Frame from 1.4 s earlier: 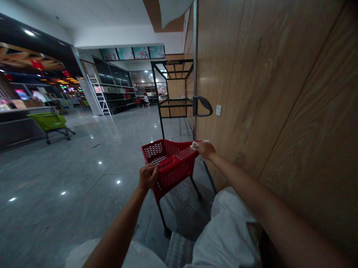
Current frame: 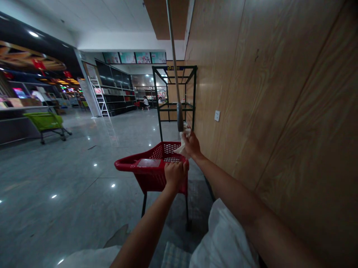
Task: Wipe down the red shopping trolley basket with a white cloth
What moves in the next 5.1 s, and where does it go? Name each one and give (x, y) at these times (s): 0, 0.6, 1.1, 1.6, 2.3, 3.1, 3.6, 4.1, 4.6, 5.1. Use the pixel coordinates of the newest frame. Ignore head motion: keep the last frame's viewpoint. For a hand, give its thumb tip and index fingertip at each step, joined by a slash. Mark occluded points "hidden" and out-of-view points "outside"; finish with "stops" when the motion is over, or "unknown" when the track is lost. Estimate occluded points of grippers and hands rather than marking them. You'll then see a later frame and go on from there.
red shopping trolley: (161, 165) (158, 169) (164, 171) (165, 175) (168, 174) stops
white cloth: (183, 144) (171, 158) (142, 155) (172, 178) (177, 176) (164, 181) (168, 182) (189, 180) (161, 181) (188, 179)
left hand: (186, 162)/(183, 168) (165, 173)/(162, 180) (152, 169)/(148, 169) (147, 176)/(138, 174) (151, 179)/(141, 170) (152, 177)/(152, 175) stops
right hand: (184, 135)/(184, 129) (169, 160)/(169, 160) (138, 151)/(138, 149) (170, 176)/(168, 174) (173, 174)/(174, 171) (164, 178)/(163, 175) (163, 181)/(165, 174) (185, 178)/(186, 175) (157, 180)/(157, 175) (183, 178)/(184, 174)

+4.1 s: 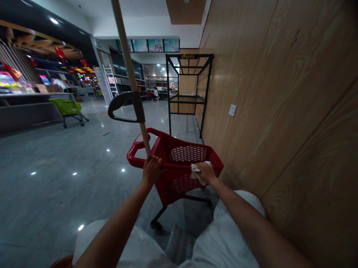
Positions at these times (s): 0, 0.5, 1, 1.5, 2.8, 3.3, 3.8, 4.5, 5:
white cloth: (197, 172) (171, 170) (196, 171) (185, 171) (170, 168) (196, 168) (190, 170) (180, 168) (197, 170)
left hand: (164, 166)/(163, 162) (164, 166)/(166, 164) (165, 166)/(165, 163) (166, 166)/(164, 163) (164, 165)/(166, 162) (172, 167)/(170, 162) (171, 167)/(168, 163) (171, 166)/(173, 166) (173, 167)/(170, 165)
right hand: (194, 170)/(194, 167) (167, 168)/(167, 164) (192, 170)/(192, 166) (184, 170)/(182, 165) (167, 168)/(166, 161) (192, 170)/(192, 164) (185, 170)/(183, 165) (178, 168)/(174, 163) (194, 171)/(191, 166)

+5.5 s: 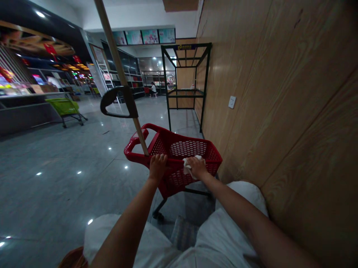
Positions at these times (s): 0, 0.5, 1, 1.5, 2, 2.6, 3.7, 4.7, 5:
white cloth: (190, 165) (176, 166) (199, 166) (180, 166) (208, 164) (199, 166) (204, 163) (179, 166) (183, 166)
right hand: (189, 166)/(186, 160) (177, 164)/(176, 159) (197, 165)/(197, 162) (175, 163)/(175, 158) (204, 164)/(206, 160) (197, 166)/(196, 160) (203, 162)/(203, 159) (178, 166)/(177, 157) (180, 164)/(179, 160)

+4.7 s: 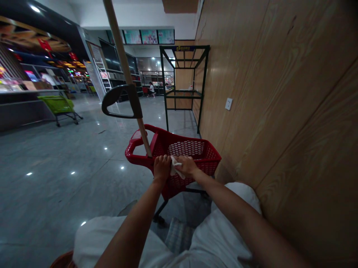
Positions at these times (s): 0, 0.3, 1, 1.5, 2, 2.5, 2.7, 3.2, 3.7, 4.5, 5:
red shopping trolley: (176, 158) (173, 158) (174, 159) (169, 153) (169, 146) (169, 143) stops
white cloth: (176, 166) (180, 167) (198, 166) (177, 161) (174, 152) (186, 149) (193, 148) (172, 145) (192, 147) (193, 147) (170, 146)
left hand: (169, 162)/(170, 159) (167, 164)/(167, 160) (167, 166)/(166, 159) (161, 158)/(160, 154) (159, 148)/(158, 146) (158, 146)/(157, 144) (161, 144)/(158, 142) (162, 144)/(161, 142) stops
right hand: (174, 166)/(174, 157) (176, 165)/(175, 160) (197, 165)/(196, 159) (177, 161)/(176, 156) (173, 153)/(169, 146) (185, 150)/(182, 146) (192, 148)/(192, 143) (171, 147)/(166, 141) (191, 146)/(190, 143) (193, 148)/(191, 144) (170, 147)/(166, 142)

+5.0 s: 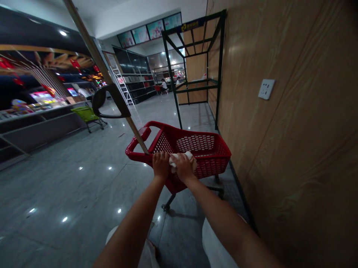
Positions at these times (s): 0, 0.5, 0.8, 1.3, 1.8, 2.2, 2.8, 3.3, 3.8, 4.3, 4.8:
white cloth: (178, 160) (209, 159) (194, 160) (183, 161) (200, 160) (175, 161) (211, 160) (175, 162) (212, 160) (178, 160) (195, 161)
right hand: (178, 162)/(172, 155) (208, 162)/(207, 154) (192, 162)/(191, 155) (184, 162)/(179, 154) (197, 159)/(196, 155) (174, 162)/(170, 155) (210, 161)/(207, 155) (173, 166)/(168, 156) (212, 161)/(209, 154) (172, 165)/(168, 155) (195, 163)/(191, 155)

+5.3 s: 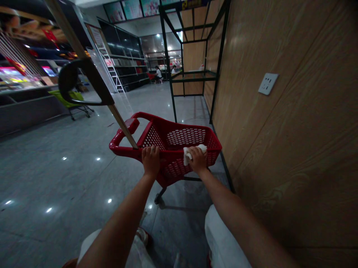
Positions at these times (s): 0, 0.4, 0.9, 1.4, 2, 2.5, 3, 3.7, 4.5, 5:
red shopping trolley: (168, 148) (171, 149) (169, 150) (172, 155) (176, 168) (175, 176) (180, 176) (183, 178) (184, 177) (186, 177)
white cloth: (190, 153) (168, 156) (206, 154) (214, 163) (187, 179) (221, 184) (172, 182) (221, 184) (219, 184) (183, 187)
left hand: (162, 154)/(161, 151) (159, 153)/(160, 152) (163, 155)/(161, 151) (163, 161)/(161, 156) (161, 177)/(162, 171) (164, 183)/(163, 173) (160, 180)/(163, 173) (167, 184)/(168, 176) (172, 187)/(171, 176) (168, 184)/(170, 177)
right hand: (188, 155)/(187, 149) (168, 157)/(164, 149) (209, 155)/(205, 148) (216, 163)/(211, 156) (188, 182)/(184, 170) (223, 183)/(216, 174) (167, 184)/(163, 172) (218, 186)/(215, 176) (220, 187)/(217, 175) (185, 191)/(181, 176)

